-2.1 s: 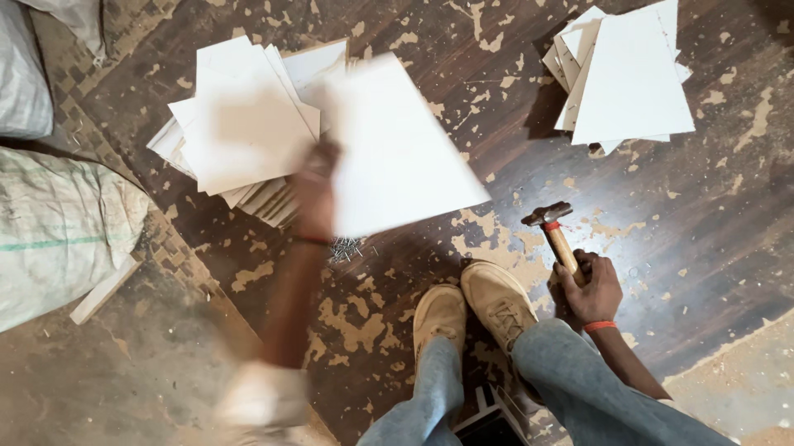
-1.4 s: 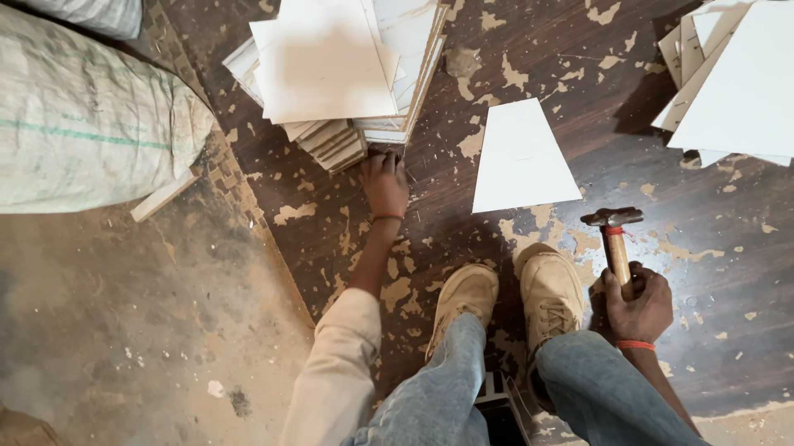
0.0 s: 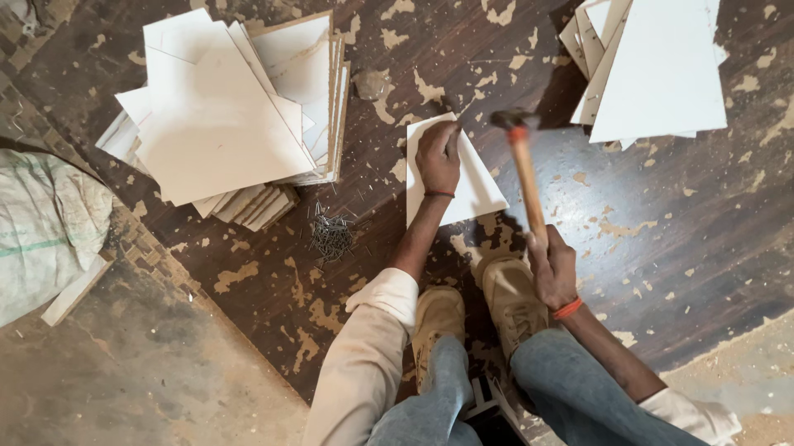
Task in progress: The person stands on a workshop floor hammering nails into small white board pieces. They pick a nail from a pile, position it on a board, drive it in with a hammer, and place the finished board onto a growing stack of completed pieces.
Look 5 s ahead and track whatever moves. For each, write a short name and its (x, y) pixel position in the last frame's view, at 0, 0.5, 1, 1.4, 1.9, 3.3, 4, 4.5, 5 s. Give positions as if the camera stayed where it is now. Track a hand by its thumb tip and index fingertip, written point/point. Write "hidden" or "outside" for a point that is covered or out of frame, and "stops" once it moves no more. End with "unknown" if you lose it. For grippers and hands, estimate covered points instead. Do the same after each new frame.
wooden-handled hammer with red band: (528, 186) (506, 183) (509, 173) (579, 196) (561, 192) (530, 236) (593, 243) stops
white trapezoid board: (452, 175) (450, 176) (453, 173) (450, 174) (450, 174) (443, 172) (489, 156) stops
left hand: (455, 131)/(457, 120) (459, 132)/(454, 113) (463, 128)/(456, 105) (358, 187)/(353, 183) (379, 195)/(373, 194) (486, 191)/(486, 178) (526, 166)/(516, 146) (380, 213)/(374, 210) (414, 183)/(412, 170)
right hand: (535, 235)/(527, 245) (519, 230)/(518, 240) (525, 224)/(519, 235) (577, 242)/(570, 253) (561, 237)/(556, 250) (546, 288)/(548, 295) (590, 286)/(582, 299) stops

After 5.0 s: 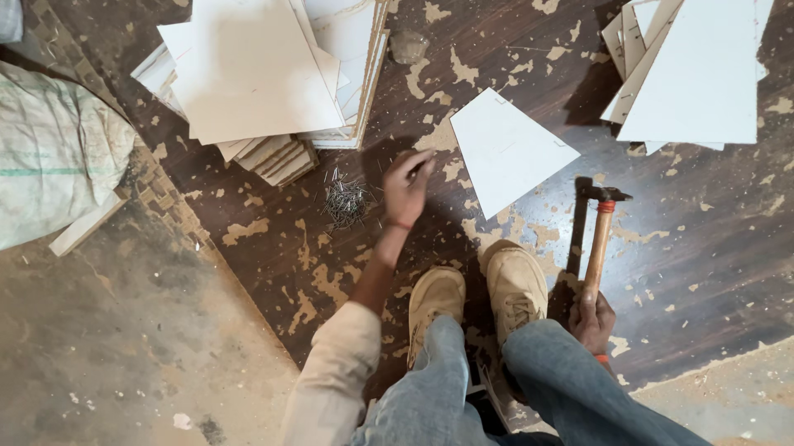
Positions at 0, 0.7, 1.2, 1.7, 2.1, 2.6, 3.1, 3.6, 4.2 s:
wooden-handled hammer with red band: (599, 248) (533, 195) (509, 189) (522, 175) (592, 253) (576, 257) (575, 261) (538, 238) (530, 253)
left hand: (430, 163)/(430, 151) (458, 133)/(454, 113) (465, 136)/(461, 115) (469, 134)/(464, 113) (408, 182)/(399, 176) (375, 177)/(372, 169) (476, 187)/(480, 182) (478, 193)/(483, 188) (475, 198)/(487, 184)
right hand: (588, 289)/(577, 304) (541, 244)/(531, 259) (520, 236)/(527, 246) (532, 228)/(531, 240) (587, 297)/(583, 313) (572, 301)/(562, 312) (572, 304)/(563, 323) (551, 279)/(543, 295) (544, 287)/(545, 292)

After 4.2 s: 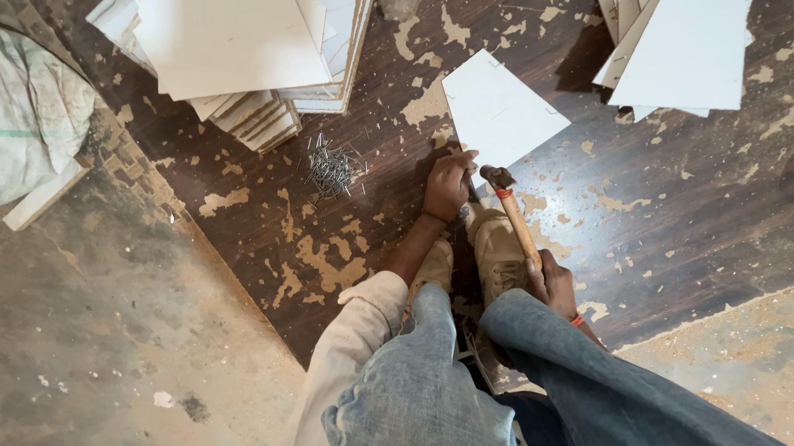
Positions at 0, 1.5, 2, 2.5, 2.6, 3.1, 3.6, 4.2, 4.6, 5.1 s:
wooden-handled hammer with red band: (516, 223) (569, 247) (568, 223) (552, 200) (555, 200) (543, 125) (535, 163) (529, 176) (532, 186) (548, 172)
white trapezoid board: (499, 111) (695, 47) (686, 46) stops
white trapezoid board: (233, 43) (233, 43) (262, 31) (502, 102) (504, 101) (449, 112) (449, 112) (449, 112) (449, 112) (450, 124)
left hand: (463, 168)/(475, 154) (325, 151)/(294, 127) (288, 112)/(261, 0) (441, 121)/(478, 119) (439, 142)/(470, 122) (356, 170)/(347, 155) (329, 171)/(328, 167) (396, 162)/(396, 149) (446, 110)/(450, 95) (456, 93)/(460, 84)
right hand: (530, 256)/(530, 262) (680, 92)/(656, 115) (554, 231)/(579, 221) (541, 213)/(561, 205) (547, 212)/(564, 205) (535, 139)/(548, 114) (523, 170)/(534, 146) (518, 184)/(526, 156) (525, 212)/(524, 189) (539, 226)/(525, 229)

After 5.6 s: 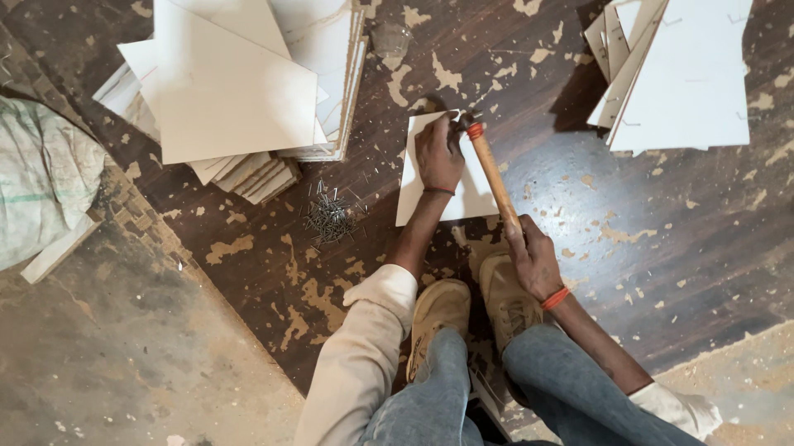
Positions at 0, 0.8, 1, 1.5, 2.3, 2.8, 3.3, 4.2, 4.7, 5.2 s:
wooden-handled hammer with red band: (496, 183) (578, 182) (577, 179) (567, 185) (535, 255) (519, 249) (552, 246) (579, 247) (571, 236) (528, 185)
white trapezoid board: (443, 171) (447, 171) (447, 171) (447, 171) (438, 168) (437, 166) (442, 165) (473, 126) stops
left hand: (457, 131)/(452, 111) (365, 170)/(360, 164) (333, 188)/(326, 186) (327, 211)/(315, 195) (480, 196)/(487, 188) (476, 202)/(483, 186) (493, 190)/(493, 176) (373, 207)/(365, 202) (413, 133)/(412, 122) (424, 110)/(425, 100)
right hand: (512, 226)/(512, 239) (577, 223)/(565, 235) (578, 221)/(565, 232) (568, 224)/(556, 234) (547, 294)/(536, 310) (541, 293)/(535, 306) (559, 292)/(547, 292) (574, 288)/(564, 305) (573, 279)/(560, 299) (534, 231)/(521, 244)

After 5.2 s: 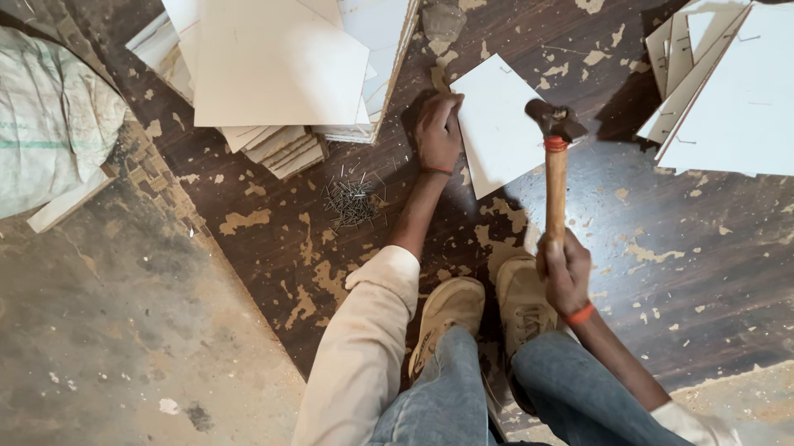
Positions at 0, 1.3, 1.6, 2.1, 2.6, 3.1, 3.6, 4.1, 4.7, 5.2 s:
wooden-handled hammer with red band: (556, 192) (592, 253) (588, 262) (579, 250) (559, 236) (532, 226) (523, 223) (583, 267) (602, 296) (602, 296)
white trapezoid board: (502, 124) (509, 126) (509, 126) (509, 126) (507, 123) (509, 123) (511, 120) (496, 128) (672, 134) (765, 95)
left hand: (457, 102)/(460, 92) (411, 157)/(400, 144) (395, 159)/(390, 153) (468, 186)/(466, 173) (467, 167)/(469, 160) (471, 169)/(475, 162) (472, 171)/(471, 157) (460, 175)/(466, 171) (488, 216)/(488, 187) (339, 131)/(278, 36)
right hand: (556, 240)/(540, 252) (591, 291)/(580, 301) (585, 294)/(575, 305) (576, 288)/(565, 305) (565, 276)/(551, 294) (548, 270)/(541, 282) (539, 267)/(539, 272) (579, 307)/(591, 303) (675, 198)/(656, 201) (661, 207)/(683, 189)

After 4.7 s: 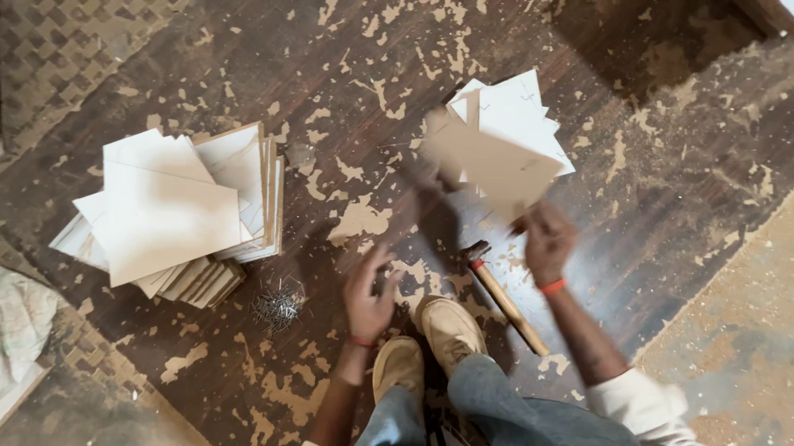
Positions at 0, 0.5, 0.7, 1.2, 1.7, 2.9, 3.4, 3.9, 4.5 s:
wooden-handled hammer with red band: (502, 299) (502, 299) (498, 282) (498, 278) (484, 286) (460, 244) (403, 202) (380, 205) (457, 224)
white trapezoid board: (490, 165) (531, 124) stops
white trapezoid board: (167, 223) (186, 217) (194, 212) (393, 234) (382, 234) (370, 226) (369, 223) (371, 223) (373, 218)
left hand: (396, 271)/(384, 248) (249, 247)/(178, 193) (236, 264)/(218, 170) (421, 218)/(344, 200) (310, 296)/(293, 290) (361, 184)/(353, 167) (367, 187)/(351, 167) (368, 187)/(357, 170) (366, 201)/(351, 187)
right hand: (523, 206)/(514, 213) (535, 218)/(540, 199) (504, 294)/(518, 268) (516, 309)/(533, 301) (515, 311)/(527, 296) (485, 300)/(484, 305) (448, 254)/(447, 265) (437, 249)/(442, 254) (495, 264)/(497, 275)

